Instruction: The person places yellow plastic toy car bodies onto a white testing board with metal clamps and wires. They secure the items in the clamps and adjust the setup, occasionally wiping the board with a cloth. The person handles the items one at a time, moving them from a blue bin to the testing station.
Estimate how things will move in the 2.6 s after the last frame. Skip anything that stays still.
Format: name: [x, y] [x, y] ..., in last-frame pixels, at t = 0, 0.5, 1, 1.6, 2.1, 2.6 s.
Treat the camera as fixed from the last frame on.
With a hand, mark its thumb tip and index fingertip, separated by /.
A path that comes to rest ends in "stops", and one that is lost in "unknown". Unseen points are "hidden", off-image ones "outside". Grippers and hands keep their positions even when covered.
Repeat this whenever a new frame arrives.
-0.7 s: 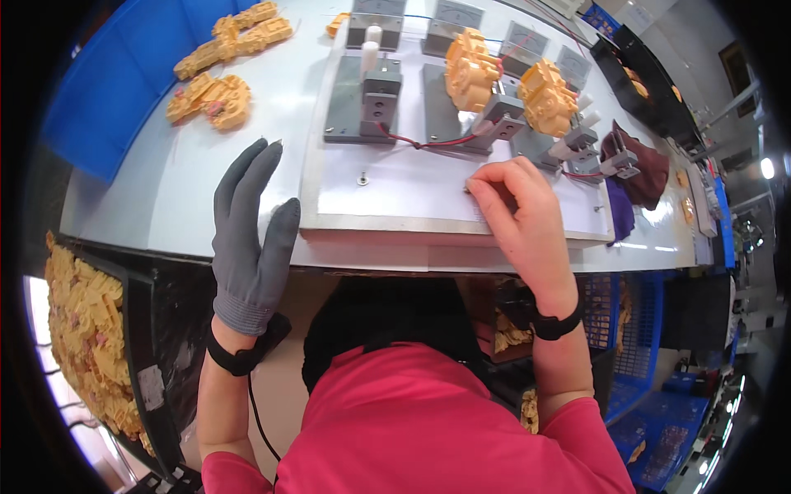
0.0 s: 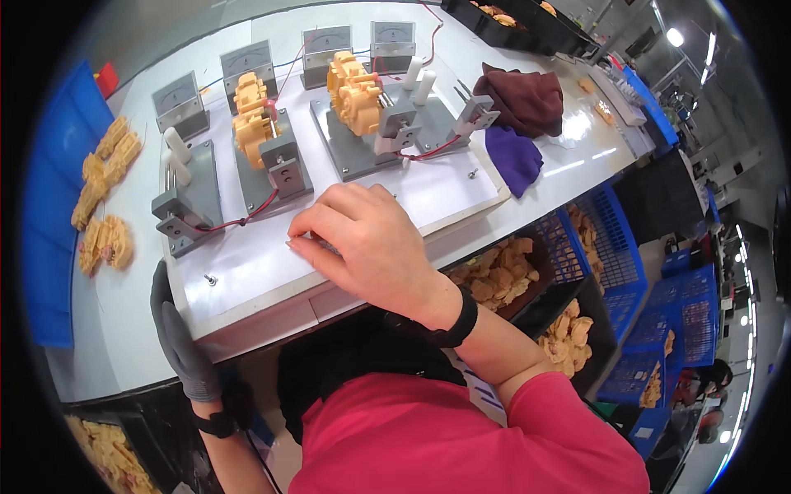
right hand: [302, 242]/[305, 234] [302, 241]/[306, 237] [304, 244]/[308, 237] [275, 208]/[280, 147] [311, 184]/[310, 156] [306, 187]/[298, 149]

